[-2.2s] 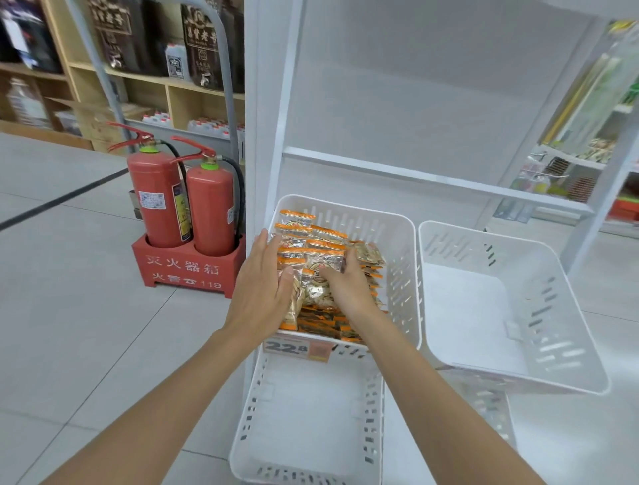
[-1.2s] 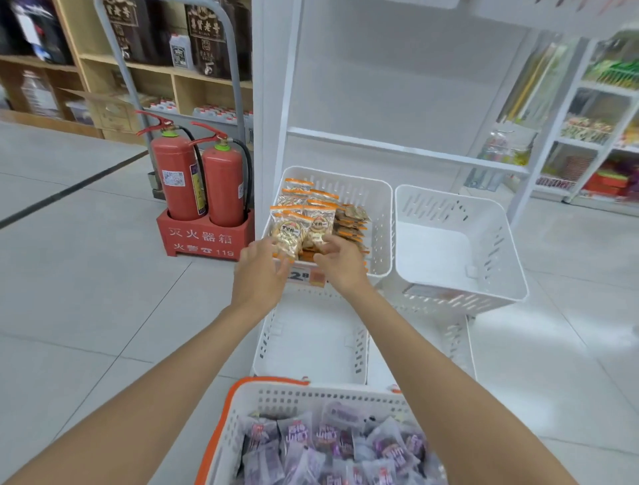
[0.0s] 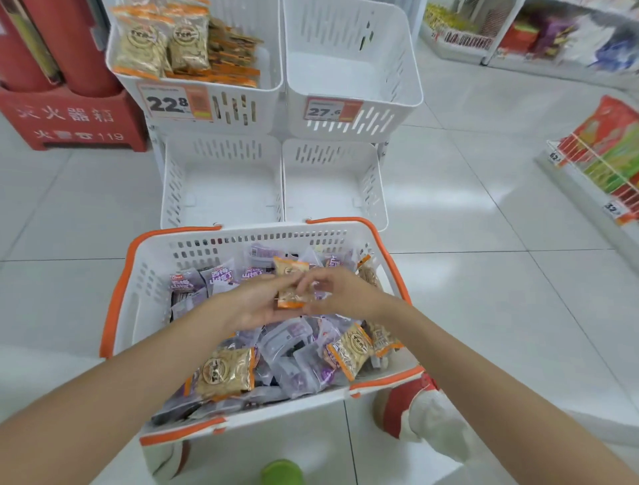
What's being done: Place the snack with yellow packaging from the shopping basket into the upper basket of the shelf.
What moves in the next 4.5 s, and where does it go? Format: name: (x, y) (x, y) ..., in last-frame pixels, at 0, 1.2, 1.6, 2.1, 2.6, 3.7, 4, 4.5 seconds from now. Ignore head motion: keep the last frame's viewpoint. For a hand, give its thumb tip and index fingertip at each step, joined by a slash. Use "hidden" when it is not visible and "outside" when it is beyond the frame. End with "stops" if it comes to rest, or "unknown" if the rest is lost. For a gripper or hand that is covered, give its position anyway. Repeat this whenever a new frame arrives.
yellow snack packets: (291, 282) (230, 268) (179, 275) (209, 253) (199, 107) (193, 56) (190, 52) (190, 52)
left hand: (303, 275)/(307, 289) (239, 275)/(225, 261) (190, 278)/(181, 264) (200, 233)/(199, 236) (172, 80)/(185, 87) (164, 77)/(137, 19) (163, 77)/(135, 30) (211, 240)/(205, 224)
right hand: (303, 306)/(300, 293) (239, 294)/(241, 291) (224, 370)/(228, 349) (224, 257)/(226, 255) (186, 116)/(198, 99) (195, 61)/(232, 39) (183, 70)/(220, 47) (247, 247)/(241, 239)

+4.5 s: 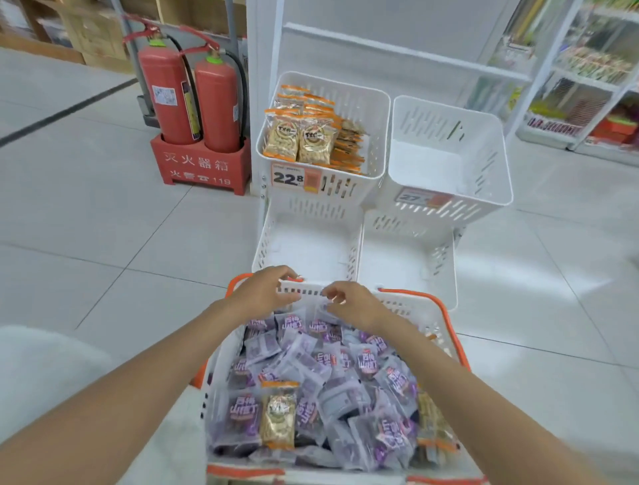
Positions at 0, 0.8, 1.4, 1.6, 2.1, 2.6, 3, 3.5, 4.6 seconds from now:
yellow snack packets: (279, 416) (337, 352) (337, 348) (336, 351) (356, 347) (359, 324) (350, 365) (335, 362) (337, 232)
left hand: (301, 297)/(297, 280) (352, 373)/(331, 364) (356, 365)/(350, 341) (355, 371)/(348, 348) (376, 331)/(382, 346) (364, 346)/(348, 325) (366, 362)/(361, 347) (353, 353)/(336, 335) (337, 207)/(341, 219)
right hand: (329, 309)/(324, 300) (378, 362)/(374, 336) (435, 416)/(414, 385) (431, 424)/(415, 384) (380, 356)/(382, 349) (387, 355)/(396, 344) (406, 358)/(413, 340) (435, 366)/(429, 366) (332, 239)/(328, 225)

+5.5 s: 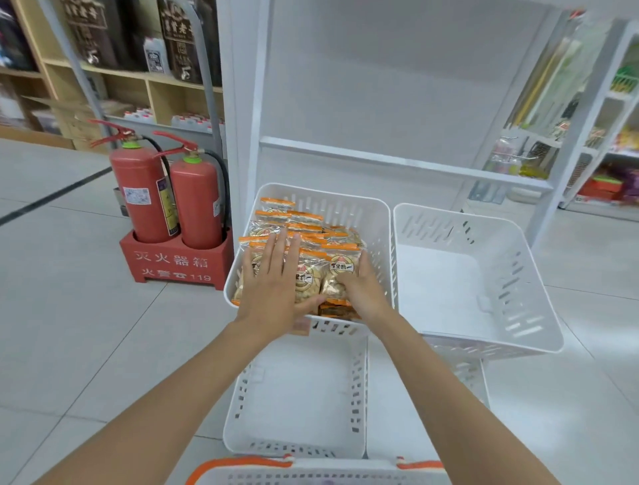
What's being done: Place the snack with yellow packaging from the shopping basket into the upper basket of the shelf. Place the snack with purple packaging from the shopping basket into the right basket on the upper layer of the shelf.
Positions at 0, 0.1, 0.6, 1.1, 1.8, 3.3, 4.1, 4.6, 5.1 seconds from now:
yellow snack packets: (339, 274) (338, 278) (342, 286) stops
purple snack packets: hidden hidden hidden hidden outside outside (476, 278) (415, 318) (425, 323)
left hand: (325, 293)/(293, 239) (325, 291)/(293, 237) (316, 274)/(288, 235) (300, 283)/(276, 247) outside outside (445, 346)/(416, 272) (425, 330)/(403, 268) (424, 327)/(404, 279)
right hand: (335, 276)/(351, 244) (330, 285)/(354, 248) (341, 297)/(369, 252) (334, 299)/(358, 251) outside outside (472, 292)/(487, 265) (425, 323)/(414, 313) (443, 318)/(438, 296)

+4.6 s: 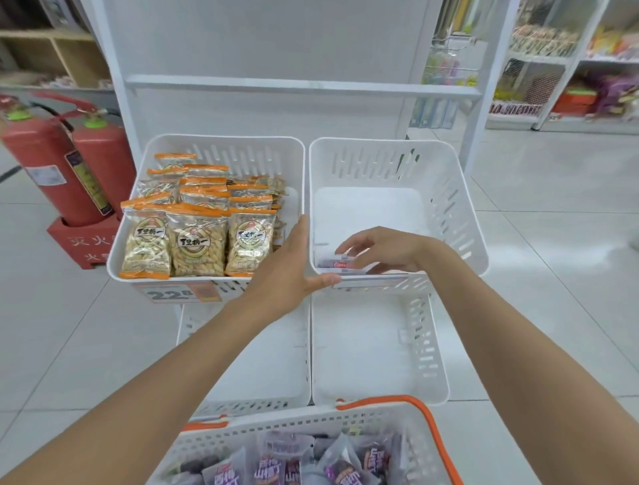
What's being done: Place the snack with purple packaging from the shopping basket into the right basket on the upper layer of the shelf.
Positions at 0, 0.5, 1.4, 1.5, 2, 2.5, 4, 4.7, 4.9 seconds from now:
purple snack packets: hidden hidden outside outside outside (299, 456) (336, 243) stops
left hand: (340, 274)/(313, 210) (334, 271)/(311, 222) outside/(289, 469) outside (224, 482)/(222, 467) outside/(300, 446) (337, 313)/(324, 262) outside/(274, 458) outside/(268, 470)
right hand: (350, 266)/(339, 258) (358, 258)/(351, 236) outside/(299, 482) outside/(285, 455) outside (296, 484)/(301, 397) (361, 294)/(359, 274) outside outside

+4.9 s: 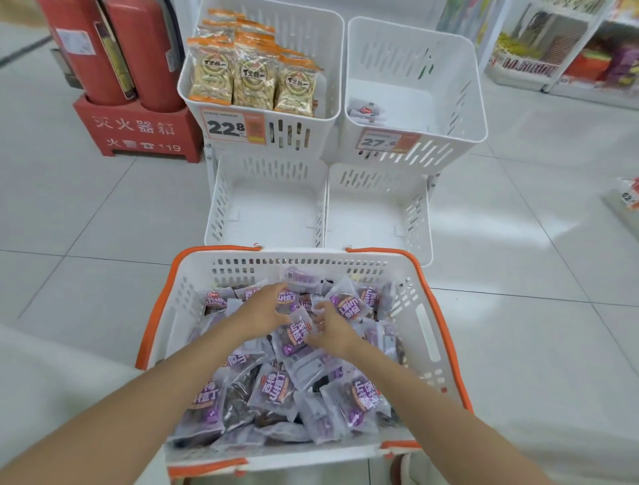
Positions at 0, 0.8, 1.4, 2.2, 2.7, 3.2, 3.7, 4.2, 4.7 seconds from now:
purple snack packets: (295, 333) (283, 295) (309, 271) (387, 101) (365, 96) stops
purple snack packets: hidden hidden hidden hidden hidden hidden (316, 360) (312, 321) (301, 309)
left hand: (293, 318)/(291, 284) (293, 293)/(285, 289) (317, 260)/(306, 259) (378, 154)/(361, 89) (371, 133)/(343, 66) (370, 127)/(346, 67) (300, 245)/(292, 219) (316, 351)/(312, 304) (301, 313)/(296, 299)
right hand: (304, 339)/(310, 317) (355, 318)/(351, 306) (309, 261)/(312, 248) (388, 109)/(392, 86) (366, 101)/(364, 89) (376, 97)/(381, 73) (337, 277)/(333, 267) (319, 325)/(323, 300) (360, 392)/(351, 373)

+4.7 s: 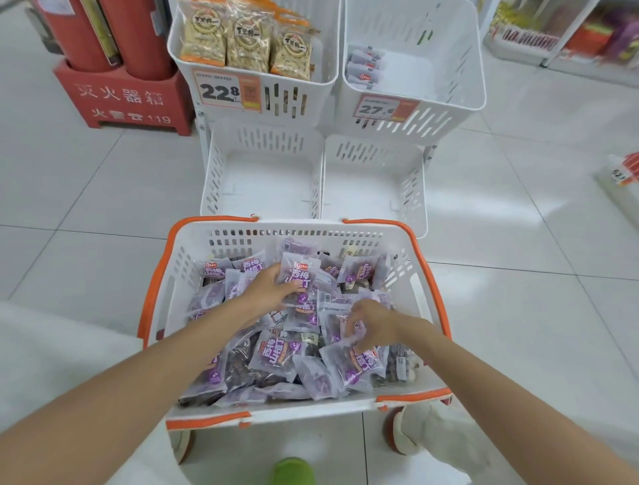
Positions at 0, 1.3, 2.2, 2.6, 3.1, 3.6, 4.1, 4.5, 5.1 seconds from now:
purple snack packets: (299, 277) (364, 87) (363, 44) stops
purple snack packets: hidden (365, 345) (365, 345) (365, 345) (365, 345) (364, 346) (369, 357) (321, 291) (285, 278)
left hand: (299, 281)/(294, 268) (364, 129)/(342, 80) (378, 102)/(349, 17) (361, 96)/(354, 47) (288, 255)/(276, 224) (307, 286)/(301, 257) (314, 299)/(307, 271) (316, 293)/(316, 288) (280, 268)/(277, 261)
right hand: (356, 355)/(348, 339) (367, 96)/(371, 77) (360, 47)/(362, 32) (389, 74)/(396, 52) (325, 300)/(327, 279) (357, 336)/(353, 328) (351, 358)/(341, 346) (335, 276)/(331, 267) (327, 307)/(327, 298)

